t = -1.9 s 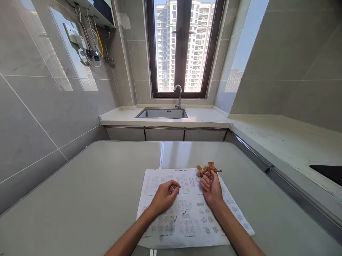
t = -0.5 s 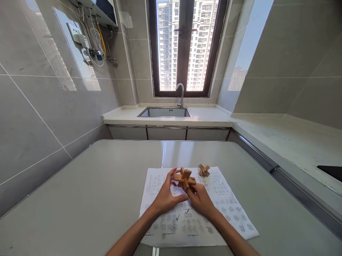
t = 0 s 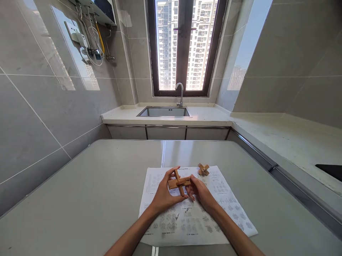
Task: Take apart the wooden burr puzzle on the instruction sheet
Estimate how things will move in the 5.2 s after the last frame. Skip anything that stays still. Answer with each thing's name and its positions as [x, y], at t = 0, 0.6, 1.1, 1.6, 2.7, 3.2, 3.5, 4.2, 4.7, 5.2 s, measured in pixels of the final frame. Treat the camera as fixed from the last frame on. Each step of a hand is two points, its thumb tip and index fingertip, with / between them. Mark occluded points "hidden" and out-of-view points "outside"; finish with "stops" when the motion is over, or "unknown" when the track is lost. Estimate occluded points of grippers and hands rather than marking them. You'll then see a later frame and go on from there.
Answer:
wooden burr puzzle / its notched central piece: [180, 183] [180, 184] [181, 184] [183, 183] [179, 186] [178, 183] [179, 181] [184, 179] [185, 178] [186, 173]
flat wooden puzzle piece with side notch: hidden hidden hidden hidden hidden hidden hidden [179, 177] [179, 178] [167, 171]
left hand: [187, 198]/[179, 168] [188, 198]/[182, 171] [189, 204]/[181, 171] [190, 203]/[181, 170] [191, 206]/[183, 179] [186, 198]/[181, 174] [187, 197]/[179, 169] [181, 182]/[181, 176] [179, 179]/[184, 176] [167, 171]/[168, 173]
right hand: [190, 175]/[185, 186] [189, 178]/[186, 188] [187, 181]/[184, 189] [189, 178]/[186, 186] [186, 183]/[187, 193] [185, 180]/[188, 190] [186, 180]/[190, 190] [188, 177]/[191, 188] [190, 176]/[192, 186] [192, 173]/[195, 184]

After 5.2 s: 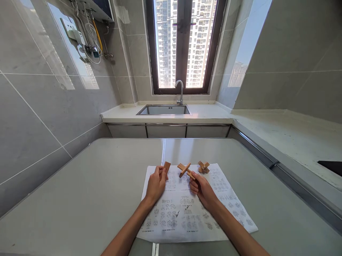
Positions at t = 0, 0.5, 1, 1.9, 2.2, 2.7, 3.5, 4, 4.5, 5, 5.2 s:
wooden burr puzzle / its notched central piece: [186, 171] [184, 173] [181, 176] [184, 181] [187, 179] [188, 179] [187, 174] [183, 178] [176, 188] [169, 175] [166, 171]
flat wooden puzzle piece with side notch: [166, 169] [160, 170] [157, 169] [156, 174] stops
flat slotted wooden puzzle piece: [184, 171] [183, 172] [180, 175] [179, 179] [177, 177] [177, 178] [172, 177] [174, 184] [170, 188] [155, 177] [150, 173]
left hand: [167, 169]/[168, 171] [158, 170]/[157, 174] [161, 168]/[160, 166] [182, 196]/[177, 166] [180, 191]/[175, 164] [180, 192]/[176, 165] [177, 187]/[173, 166] [178, 194]/[178, 172] [181, 198]/[182, 178] [167, 179]/[174, 174] [163, 176]/[169, 169]
right hand: [192, 171]/[194, 181] [190, 172]/[192, 183] [187, 175]/[190, 185] [189, 178]/[198, 191] [192, 176]/[201, 189] [192, 176]/[202, 190] [190, 173]/[195, 185] [185, 181]/[184, 179] [183, 187]/[177, 185] stops

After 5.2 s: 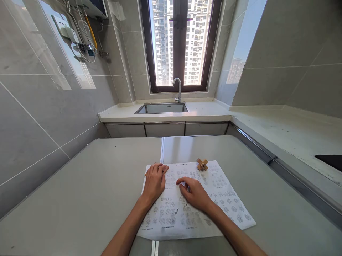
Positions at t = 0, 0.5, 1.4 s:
left hand: [162, 175]/[167, 168] [176, 186]/[180, 183] [177, 187]/[180, 183]

